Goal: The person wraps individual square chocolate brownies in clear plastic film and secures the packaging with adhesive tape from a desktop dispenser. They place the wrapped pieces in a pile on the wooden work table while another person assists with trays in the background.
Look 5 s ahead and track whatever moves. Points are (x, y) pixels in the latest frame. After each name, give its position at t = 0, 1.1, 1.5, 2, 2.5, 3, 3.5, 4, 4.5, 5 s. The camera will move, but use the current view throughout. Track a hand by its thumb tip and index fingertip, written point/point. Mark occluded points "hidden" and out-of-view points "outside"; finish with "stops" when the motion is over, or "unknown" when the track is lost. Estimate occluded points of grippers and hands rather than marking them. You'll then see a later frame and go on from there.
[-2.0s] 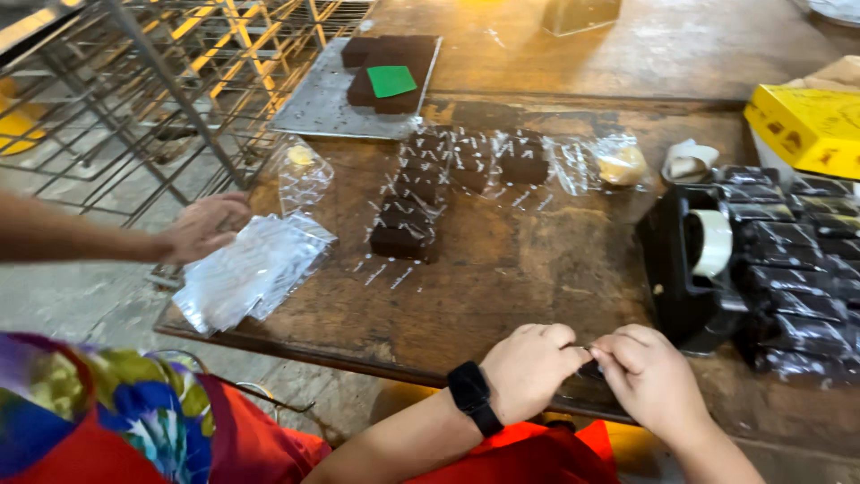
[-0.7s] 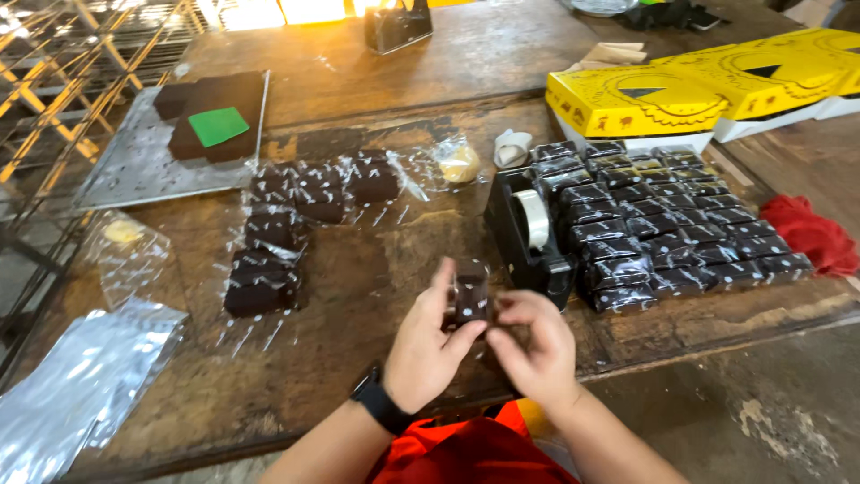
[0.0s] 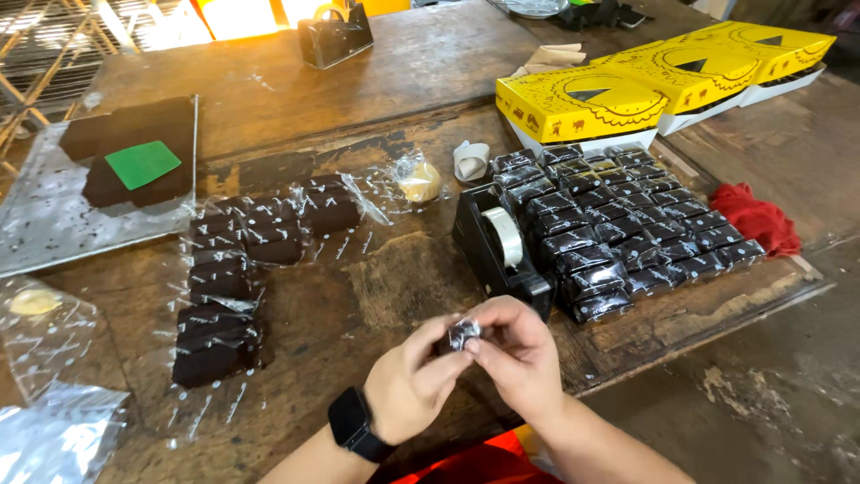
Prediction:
chocolate brownie in clear printed film: (460, 336) (448, 348) (436, 340) (446, 353) (463, 357) (465, 366) (443, 336) (446, 349) (448, 360) (456, 357)
left hand: (457, 365)/(465, 355) (447, 370)/(451, 342) (444, 359)/(434, 321) (456, 373)/(447, 332) (462, 379)/(463, 343) (461, 391)/(453, 342) (431, 357)/(391, 292) (446, 378)/(445, 345) (448, 389)/(466, 378) (453, 379)/(454, 346)
right hand: (472, 345)/(475, 329) (543, 267)/(539, 272) (519, 329)/(518, 342) (463, 346)/(464, 342) (470, 363)/(479, 335) (478, 343)/(483, 328) (451, 362)/(452, 314) (460, 374)/(469, 347) (468, 356)/(473, 320) (482, 376)/(475, 353)

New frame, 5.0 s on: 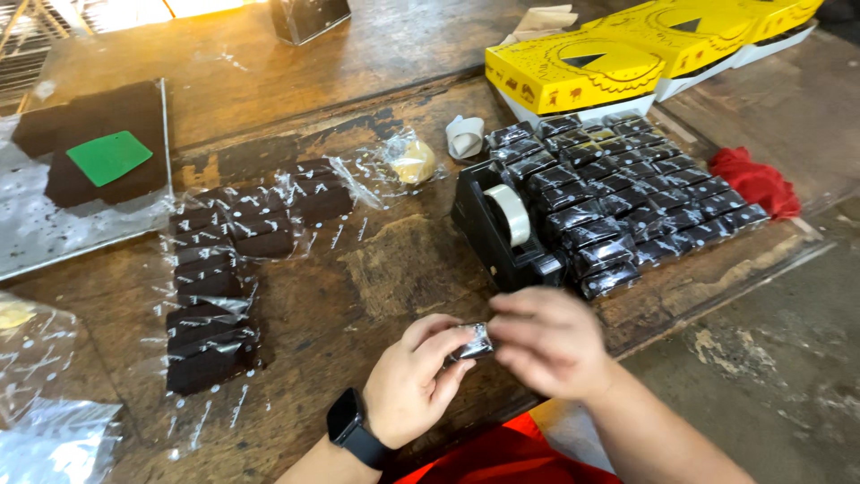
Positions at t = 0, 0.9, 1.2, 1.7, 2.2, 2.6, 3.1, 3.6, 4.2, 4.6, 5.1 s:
chocolate brownie in clear printed film: (470, 343) (455, 330) (463, 336) (471, 341) (481, 360) (478, 349) (700, 198) (683, 231) hidden hidden hidden
chocolate brownie in clear printed film: (210, 370) (210, 370) (210, 370) (210, 370) (210, 370) (210, 370) (210, 370) (210, 370) (210, 370) (210, 370) (285, 380)
left hand: (469, 366)/(468, 332) (461, 350)/(454, 321) (467, 354)/(457, 318) (470, 365)/(468, 328) (476, 374)/(472, 336) (474, 371)/(464, 332) (475, 368)/(462, 313) (471, 365)/(466, 309) (429, 324)/(418, 285) (374, 324)/(344, 286) (423, 427)/(355, 377)
right hand: (500, 361)/(492, 337) (553, 298)/(555, 316) (507, 341)/(498, 339) (479, 353)/(478, 330) (491, 334)/(495, 311) (488, 369)/(489, 331) (710, 190)/(734, 176) (670, 222)/(680, 225) (550, 337)/(550, 334) (501, 345)/(503, 339) (495, 349)/(498, 339)

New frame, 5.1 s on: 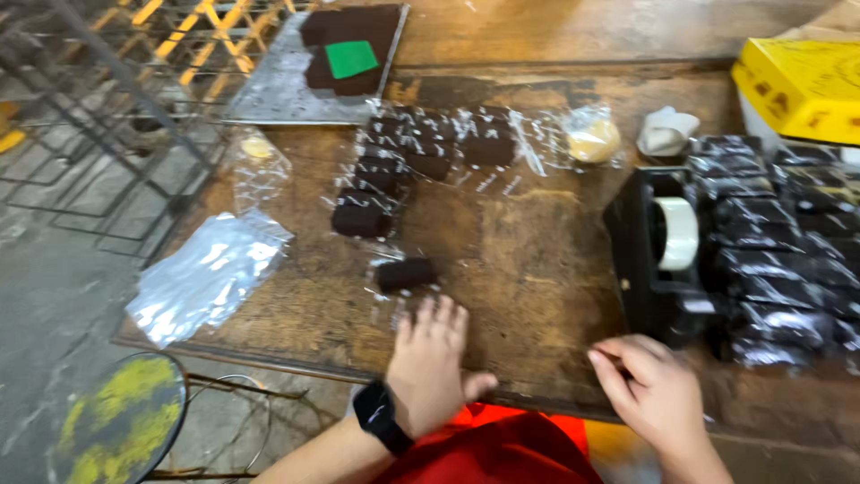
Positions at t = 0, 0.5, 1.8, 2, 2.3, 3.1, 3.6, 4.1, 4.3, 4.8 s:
chocolate brownie in clear printed film: (406, 276) (532, 316) (531, 345) (531, 341) (543, 343) (545, 339) (535, 359) (540, 366) (541, 365) (531, 357)
left hand: (491, 378)/(456, 305) (475, 354)/(460, 283) (487, 418)/(504, 400) (495, 386)/(502, 375) (512, 324)/(508, 315) (529, 368)/(545, 341) (498, 369)/(531, 344) (506, 378)/(538, 358) (510, 376)/(541, 357) (511, 366)/(531, 349)
right hand: (594, 354)/(603, 347) (616, 358)/(610, 322) (535, 364)/(538, 305) (536, 363)/(542, 299) (541, 384)/(553, 320) (552, 332)/(557, 307) (565, 345)/(570, 314) (557, 338)/(555, 332) (545, 333)/(556, 320) (545, 353)/(549, 352)

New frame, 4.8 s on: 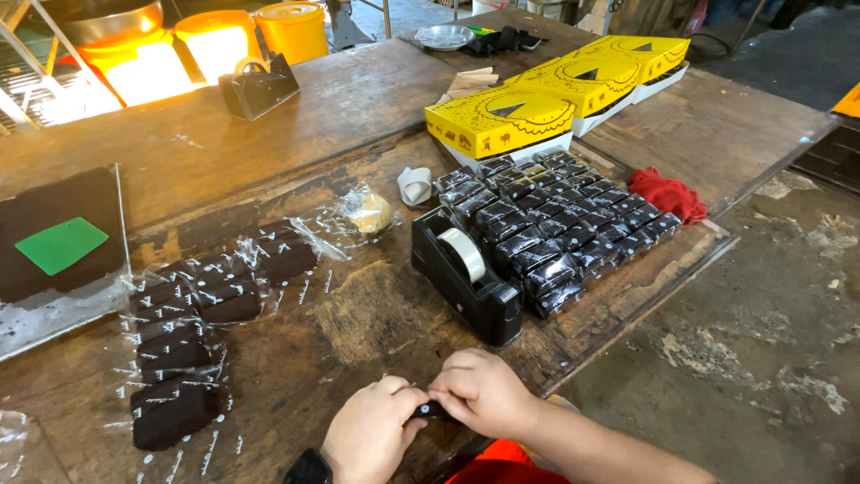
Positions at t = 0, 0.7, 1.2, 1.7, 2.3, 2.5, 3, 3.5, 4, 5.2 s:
chocolate brownie in clear printed film: (430, 409) (391, 350) (349, 345) (392, 377) (389, 359) (384, 366) (391, 373) (391, 378) (409, 381) (403, 383)
left hand: (419, 430)/(425, 401) (392, 371)/(360, 370) (369, 361)/(353, 325) (403, 395)/(374, 328) (399, 388)/(377, 347) (395, 391)/(387, 361) (395, 404)/(403, 387) (405, 399)/(392, 373) (414, 404)/(409, 372) (415, 401)/(401, 372)
right hand: (437, 396)/(439, 393) (425, 367)/(429, 358) (374, 399)/(372, 375) (389, 351)/(397, 347) (406, 364)/(410, 340) (400, 383)/(400, 358) (407, 375)/(408, 361) (407, 384)/(401, 372) (435, 381)/(441, 363) (515, 317)/(519, 325)

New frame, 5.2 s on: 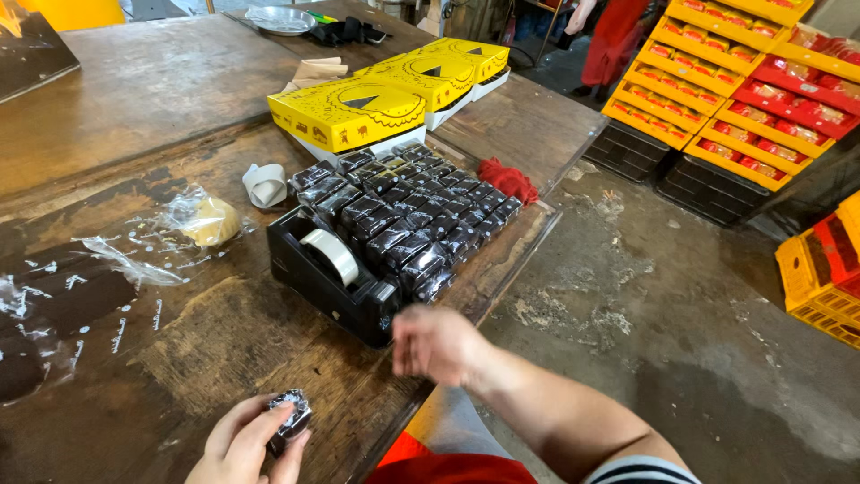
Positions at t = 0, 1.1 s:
chocolate brownie in clear printed film: (288, 417) (268, 416)
left hand: (305, 433)/(284, 406) (282, 431)/(253, 394)
right hand: (402, 318)/(407, 325) (362, 373)/(356, 367)

